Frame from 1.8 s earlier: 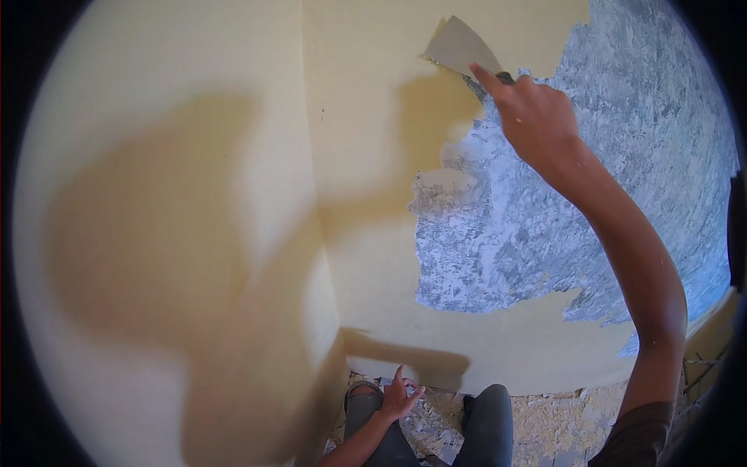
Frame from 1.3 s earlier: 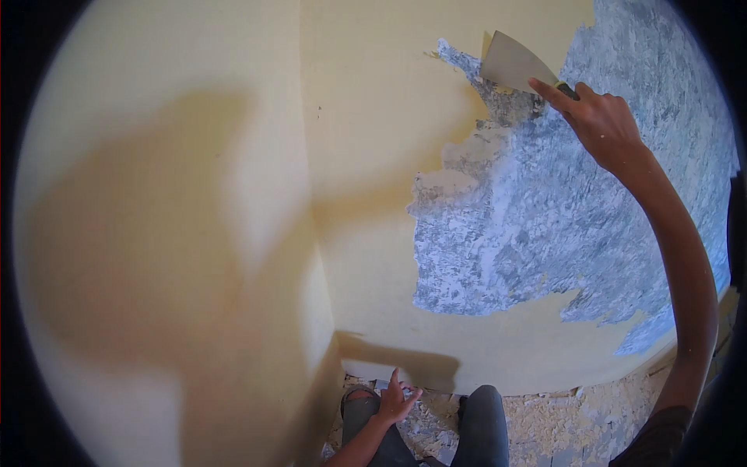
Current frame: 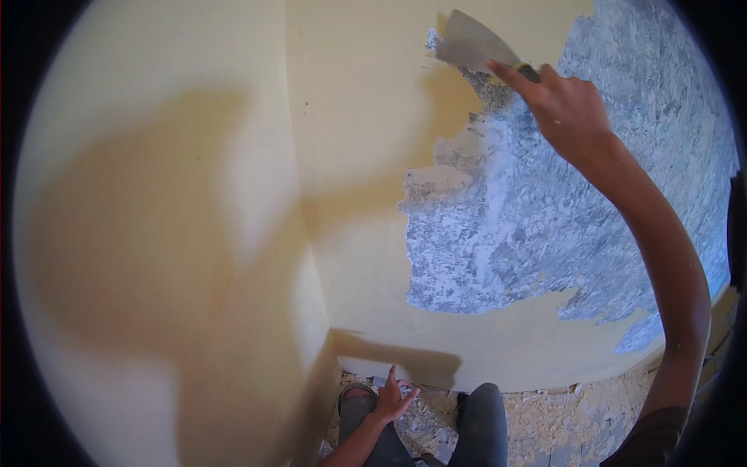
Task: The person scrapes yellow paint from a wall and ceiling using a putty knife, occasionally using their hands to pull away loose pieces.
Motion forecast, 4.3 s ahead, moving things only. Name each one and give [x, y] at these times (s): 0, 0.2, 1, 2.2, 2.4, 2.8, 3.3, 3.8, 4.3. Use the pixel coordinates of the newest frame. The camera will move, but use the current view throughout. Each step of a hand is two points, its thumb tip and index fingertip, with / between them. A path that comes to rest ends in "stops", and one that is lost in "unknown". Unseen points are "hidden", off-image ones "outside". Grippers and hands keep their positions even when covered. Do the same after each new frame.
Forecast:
metal putty knife with dark handle: [483, 48] [477, 47] [481, 47] [458, 38] [468, 45] [432, 27] [551, 93] [543, 116] [473, 384]
left hand: [418, 392]/[390, 367] [415, 392]/[387, 368] [415, 391]/[387, 367] [416, 391]/[388, 367] [415, 391]/[386, 368] [416, 393]/[388, 367] [415, 391]/[387, 366] [421, 393]/[394, 367] [440, 398]/[428, 386]
right hand: [537, 90]/[497, 61] [530, 93]/[489, 59] [534, 86]/[499, 57] [518, 80]/[482, 51] [524, 90]/[489, 58] [484, 70]/[452, 42] [579, 140]/[559, 108] [572, 168]/[551, 137] [458, 398]/[476, 384]

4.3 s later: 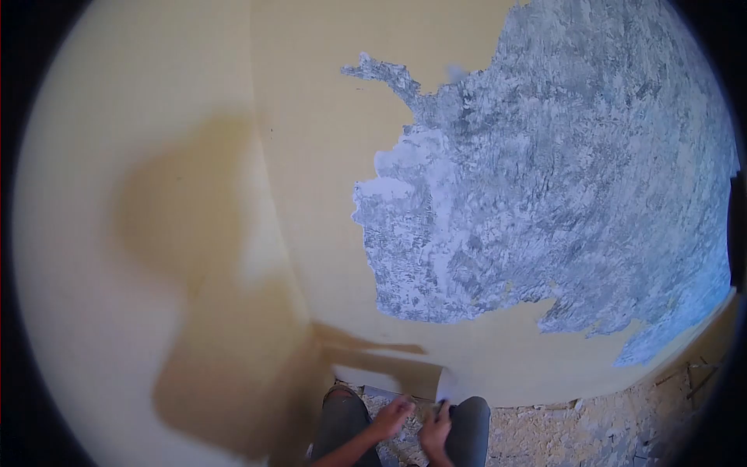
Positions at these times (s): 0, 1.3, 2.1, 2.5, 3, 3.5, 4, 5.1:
metal putty knife with dark handle: [446, 395] [397, 128] [406, 127] [403, 125] [408, 106] [420, 109] [422, 93] [387, 100]
left hand: [411, 406]/[403, 394] [401, 168]/[395, 122] [403, 169]/[404, 120] [400, 176]/[399, 118] [399, 162]/[403, 103] [412, 165]/[416, 105] [418, 144]/[415, 93] [393, 137]/[387, 104]
right hand: [429, 407]/[450, 395] [393, 428]/[411, 408] [391, 428]/[414, 409] [390, 429]/[412, 410] [408, 422]/[429, 401] [430, 414]/[448, 395] stops

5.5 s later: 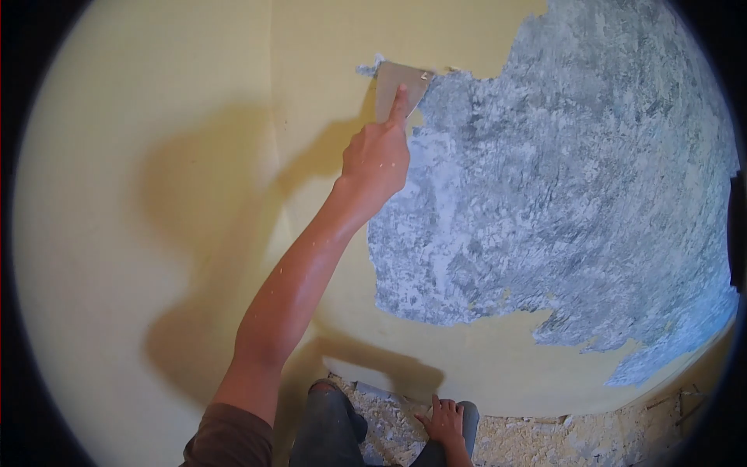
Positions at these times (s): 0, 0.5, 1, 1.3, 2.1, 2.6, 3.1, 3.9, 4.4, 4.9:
metal putty knife with dark handle: [399, 96] [397, 78] [412, 92] [408, 85] [425, 79] [433, 67] [433, 93] [436, 88] stops
left hand: [401, 130]/[398, 98] [400, 110]/[397, 79] [401, 146]/[406, 90] [398, 131]/[405, 81] [425, 112]/[423, 82] [440, 96]/[435, 69] [435, 123]/[432, 93] [427, 133]/[433, 86] [426, 135]/[433, 84] [434, 127]/[436, 84]
right hand: [414, 415]/[437, 396] [412, 415]/[435, 395] [410, 415]/[433, 395] [408, 416]/[431, 395] [410, 416]/[433, 395] [411, 415]/[435, 394] [435, 395]/[465, 375] [601, 133]/[634, 113] stops

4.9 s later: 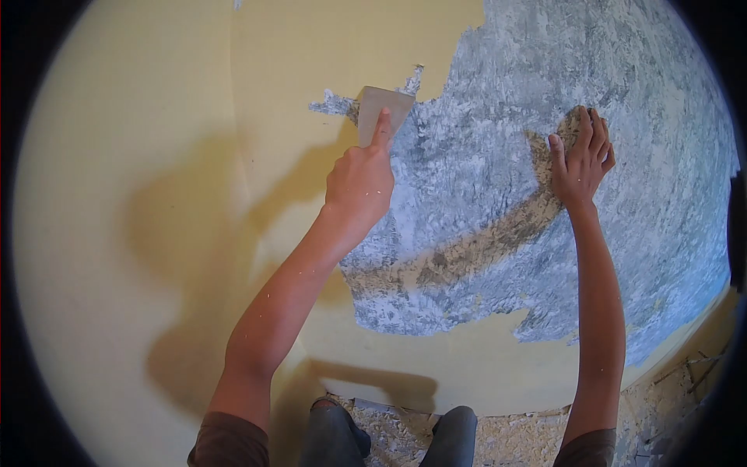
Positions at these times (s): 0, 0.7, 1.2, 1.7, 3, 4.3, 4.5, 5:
metal putty knife with dark handle: [382, 118] [385, 137] [384, 127] [389, 114] [412, 96] [424, 62] [403, 100] [401, 89]
left hand: [380, 156]/[380, 114] [377, 177]/[382, 134] [382, 161]/[385, 124] [387, 146]/[388, 112] [403, 138]/[409, 96] [424, 94]/[424, 59] [408, 130]/[403, 98] [405, 115]/[401, 87]

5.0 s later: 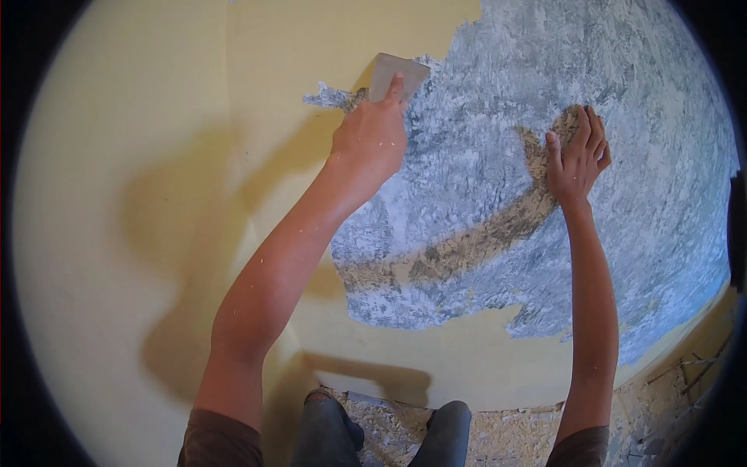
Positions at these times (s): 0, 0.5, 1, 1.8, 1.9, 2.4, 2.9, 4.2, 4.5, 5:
metal putty knife with dark handle: [394, 82] [400, 74] [398, 64] [411, 62] [409, 81] [408, 76] [406, 82] [366, 83] [361, 99] [365, 82]
left hand: [398, 108]/[395, 80] [401, 98]/[400, 70] [386, 104]/[395, 67] [410, 101]/[408, 61] [404, 119]/[404, 76] [406, 109]/[406, 75] [401, 117]/[403, 81] [374, 110]/[365, 87] [367, 126]/[361, 99] [372, 111]/[364, 85]

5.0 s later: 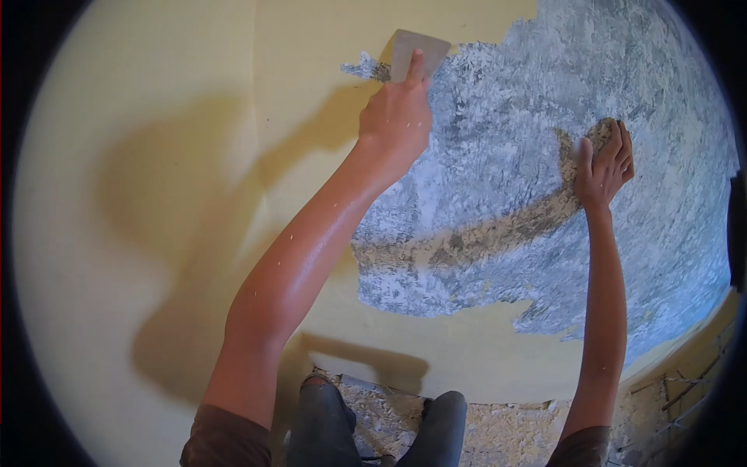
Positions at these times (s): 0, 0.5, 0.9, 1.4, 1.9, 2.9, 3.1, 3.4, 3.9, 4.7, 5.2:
metal putty knife with dark handle: [416, 58] [422, 55] [425, 52] [434, 36] [436, 35] [432, 48] [431, 54] [469, 209] [505, 151] hidden hidden
left hand: [422, 89]/[412, 62] [428, 86]/[420, 59] [427, 88]/[420, 59] [437, 66]/[431, 37] [435, 71]/[432, 35] [423, 82]/[427, 45] [429, 89]/[426, 61] [459, 239]/[421, 188] [337, 395]/[326, 370] unknown

